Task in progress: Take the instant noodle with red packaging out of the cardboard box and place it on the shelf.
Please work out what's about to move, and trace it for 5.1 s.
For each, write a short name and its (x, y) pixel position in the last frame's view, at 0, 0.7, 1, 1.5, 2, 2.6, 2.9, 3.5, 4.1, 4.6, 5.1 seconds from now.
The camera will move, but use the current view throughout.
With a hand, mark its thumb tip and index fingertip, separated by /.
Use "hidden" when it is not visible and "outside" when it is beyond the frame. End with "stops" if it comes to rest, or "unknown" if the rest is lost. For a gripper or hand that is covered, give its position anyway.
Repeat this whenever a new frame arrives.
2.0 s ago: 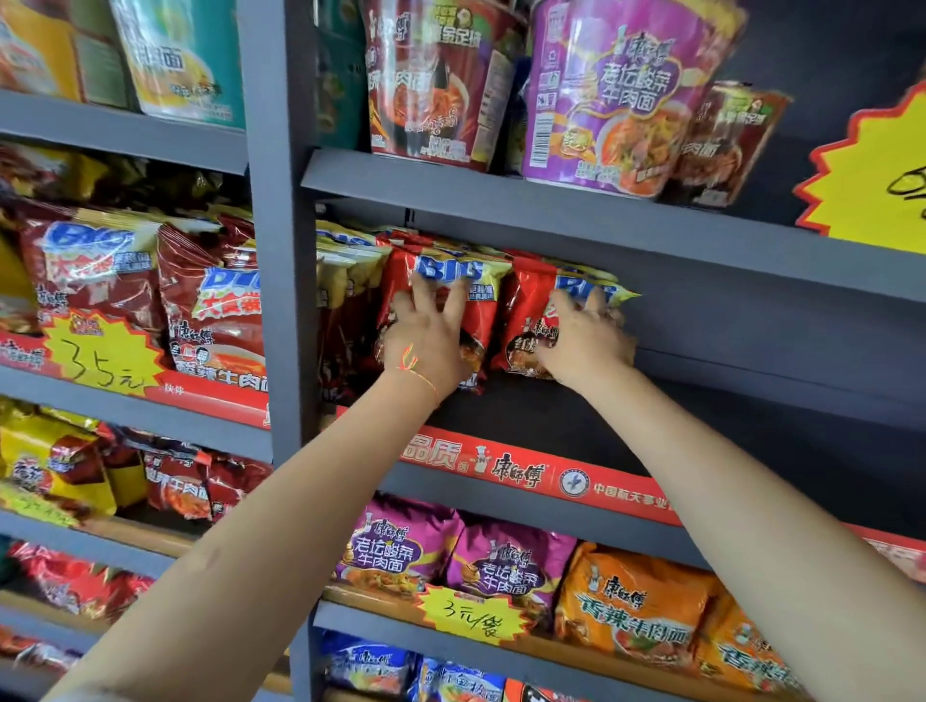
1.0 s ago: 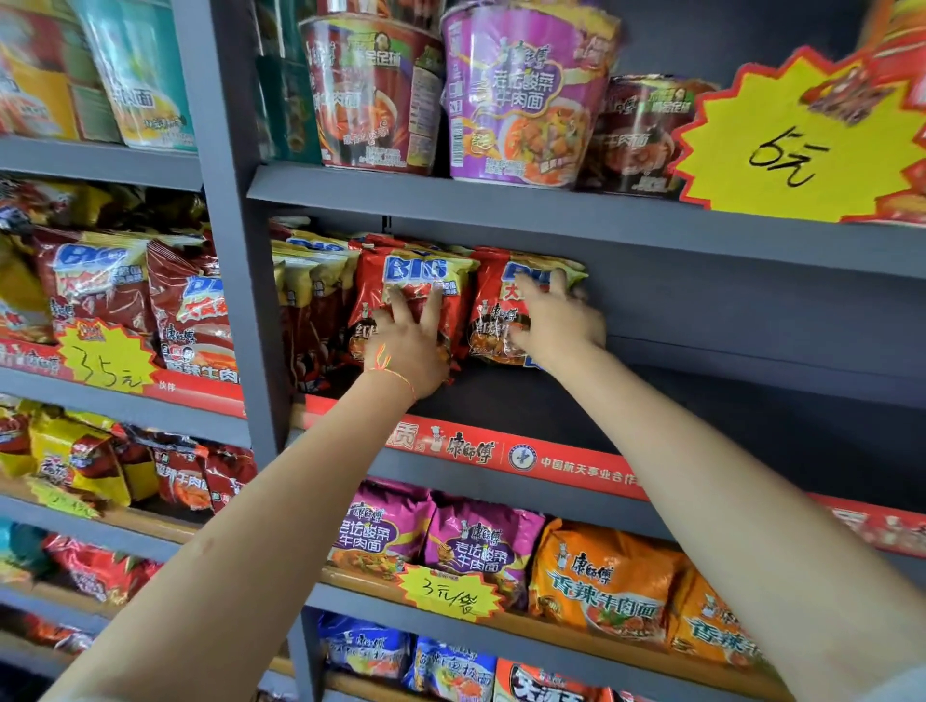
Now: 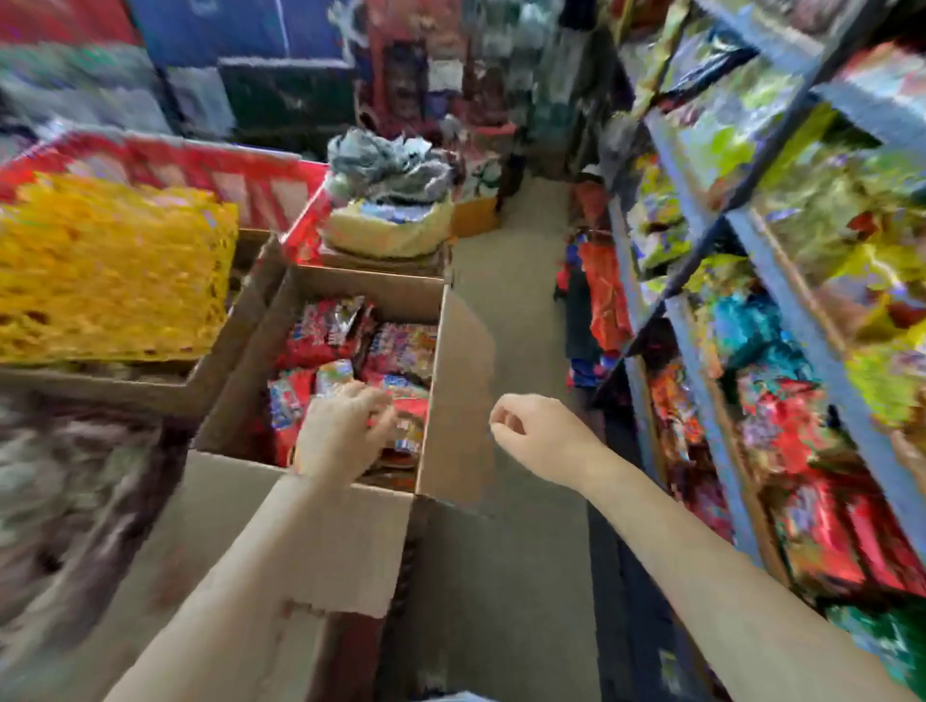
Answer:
red instant noodle packet: (307, 398) (288, 385) (289, 385) (293, 344) (276, 382) (290, 373) (339, 364) (477, 368) hidden hidden hidden
red instant noodle packet: (327, 329) (327, 329) (327, 329) (327, 329) (323, 323) (325, 303) (352, 315) (537, 343) hidden hidden hidden
left hand: (395, 412)/(384, 413) (289, 431)/(283, 426) (291, 427)/(273, 412) (288, 348)/(313, 366) (283, 386)/(265, 395) (301, 383)/(290, 380) (324, 338)/(353, 351) (515, 333)/(524, 333) unknown
right hand: (496, 426)/(497, 434) (307, 404)/(337, 420) (308, 400)/(323, 404) (327, 363)/(335, 363) (328, 336)/(343, 346) (338, 321)/(327, 329) (359, 342)/(369, 359) (583, 309)/(583, 328) unknown

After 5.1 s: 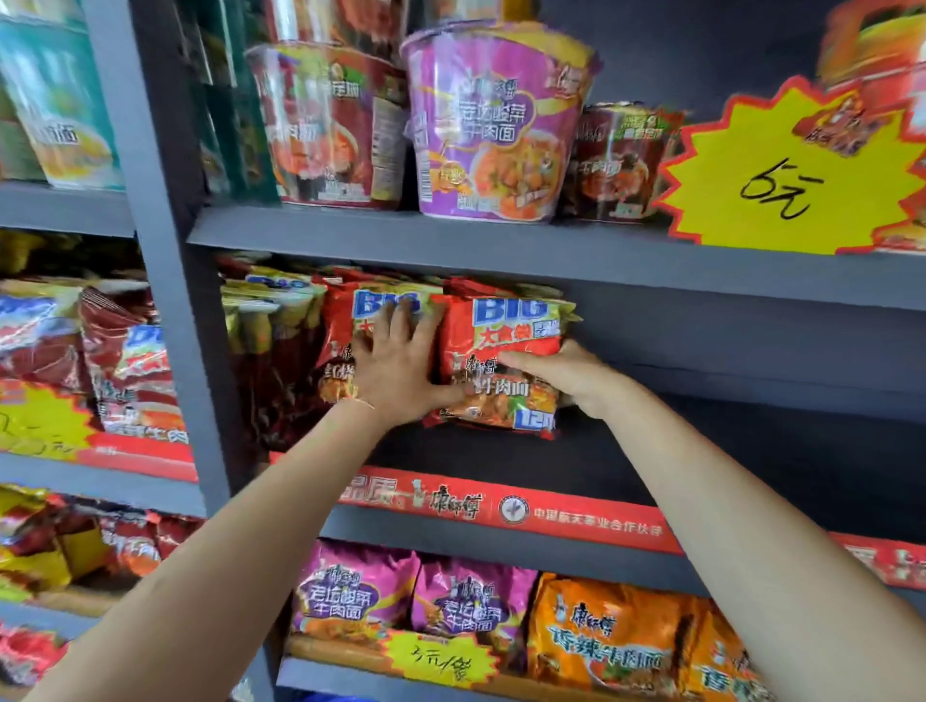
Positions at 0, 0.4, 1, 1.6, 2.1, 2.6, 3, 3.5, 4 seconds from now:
red instant noodle packet: (502, 362) (501, 369) (501, 376) (501, 361) (523, 343) stops
left hand: (472, 389)/(437, 303) (481, 419)/(459, 302) (482, 426)/(454, 298) (484, 422)/(464, 299) (185, 607)/(194, 615) unknown
right hand: (497, 364)/(511, 355) (482, 346)/(518, 341) (454, 315)/(474, 343) (475, 373)/(509, 289) (252, 612)/(261, 620) unknown

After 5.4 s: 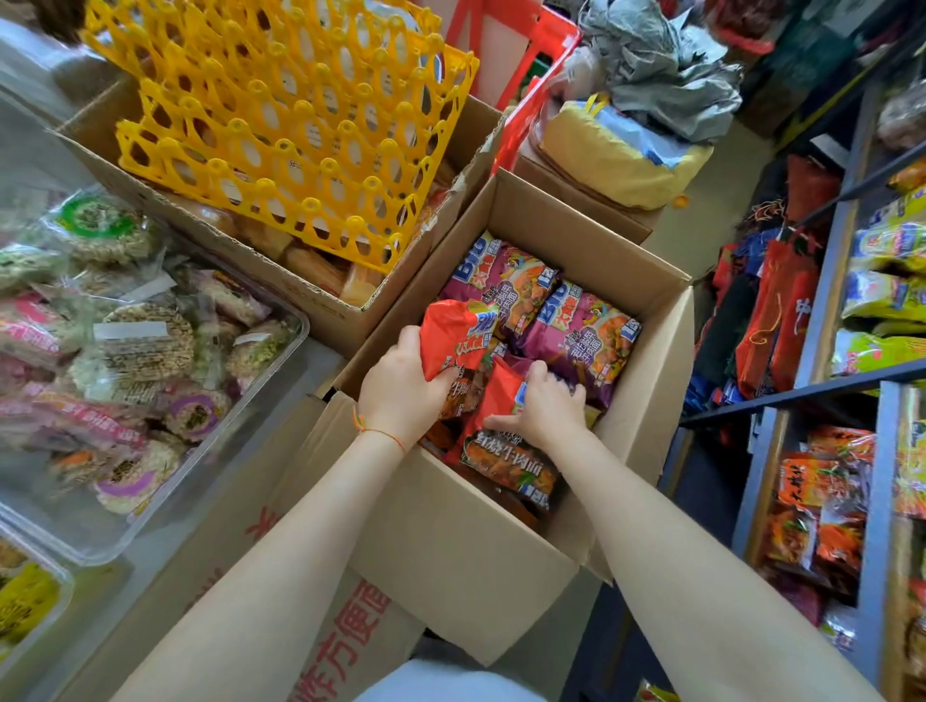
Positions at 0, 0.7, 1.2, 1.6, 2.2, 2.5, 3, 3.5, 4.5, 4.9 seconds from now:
red instant noodle packet: (457, 347) (474, 332) (784, 537) outside hidden hidden hidden hidden hidden hidden
red instant noodle packet: (509, 439) (550, 420) (857, 599) outside hidden hidden hidden hidden hidden hidden
left hand: (460, 361)/(426, 336) (474, 340)/(445, 304) (901, 516)/(867, 549) unknown
right hand: (479, 419)/(533, 372) (540, 418)/(552, 374) outside unknown

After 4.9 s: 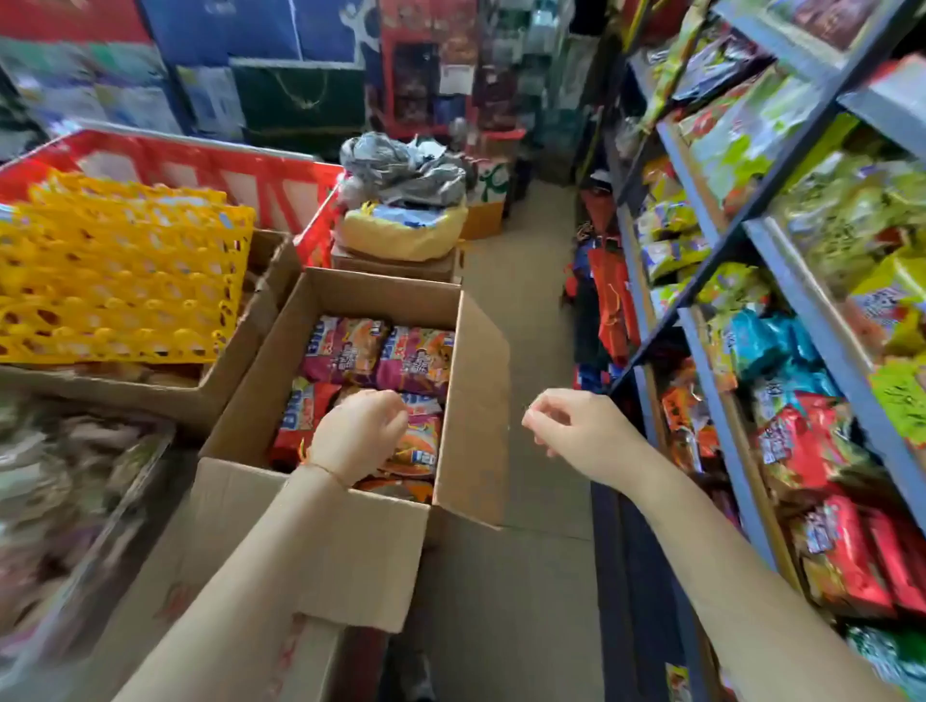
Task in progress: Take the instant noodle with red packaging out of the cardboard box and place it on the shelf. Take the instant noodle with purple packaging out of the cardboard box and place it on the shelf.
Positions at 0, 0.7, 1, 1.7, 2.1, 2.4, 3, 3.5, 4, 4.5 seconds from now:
red instant noodle packet: (304, 420) (304, 420) (317, 413) (314, 351) (493, 356) outside hidden hidden hidden hidden
left hand: (406, 413)/(401, 422) (283, 424)/(278, 449) (282, 423)/(276, 447) (313, 357)/(324, 373) (488, 343)/(484, 332) outside unknown
right hand: (527, 414)/(531, 435) (341, 450)/(342, 408) (343, 450)/(367, 412) (355, 354)/(357, 368) (559, 363)/(558, 396) outside unknown

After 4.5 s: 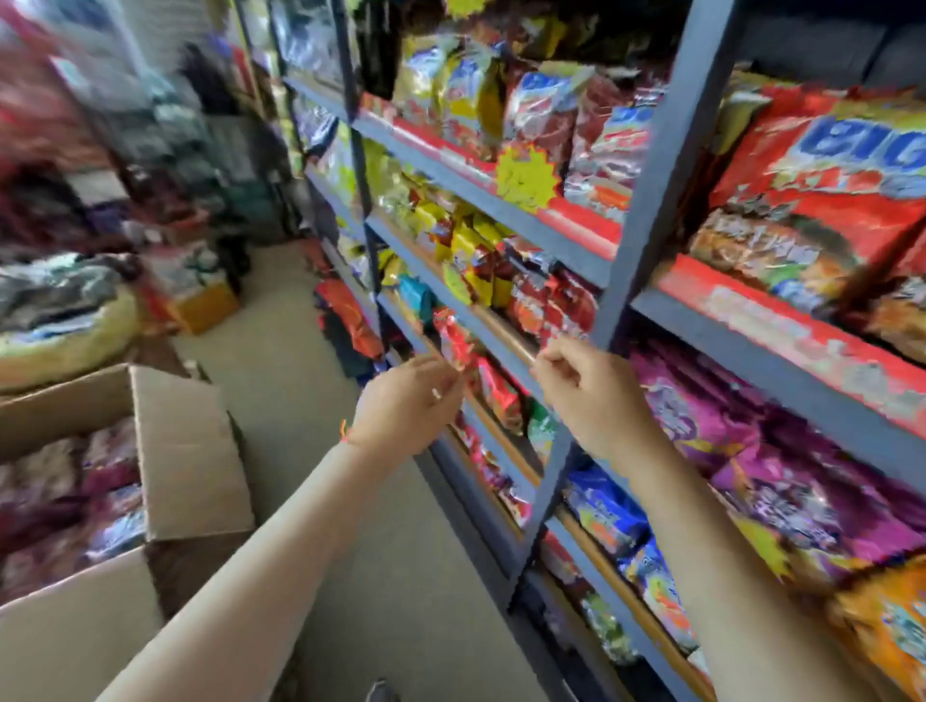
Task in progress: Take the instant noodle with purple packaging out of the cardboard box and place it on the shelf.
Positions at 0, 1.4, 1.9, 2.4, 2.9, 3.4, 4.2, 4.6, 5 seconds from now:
purple instant noodle packet: (110, 456) (90, 445) (51, 506) outside outside outside (526, 281) outside hidden
purple instant noodle packet: (113, 524) (113, 524) (141, 525) (164, 526) (106, 509) (116, 404) (581, 405) outside outside
left hand: (459, 385)/(453, 399) (21, 531)/(43, 532) (31, 497)/(53, 504) outside outside outside (598, 400)/(561, 352) outside outside
right hand: (540, 364)/(542, 383) (85, 437)/(103, 457) (81, 536)/(72, 543) (117, 526)/(187, 502) (75, 511)/(122, 479) (105, 381)/(119, 393) (640, 363)/(639, 356) outside outside

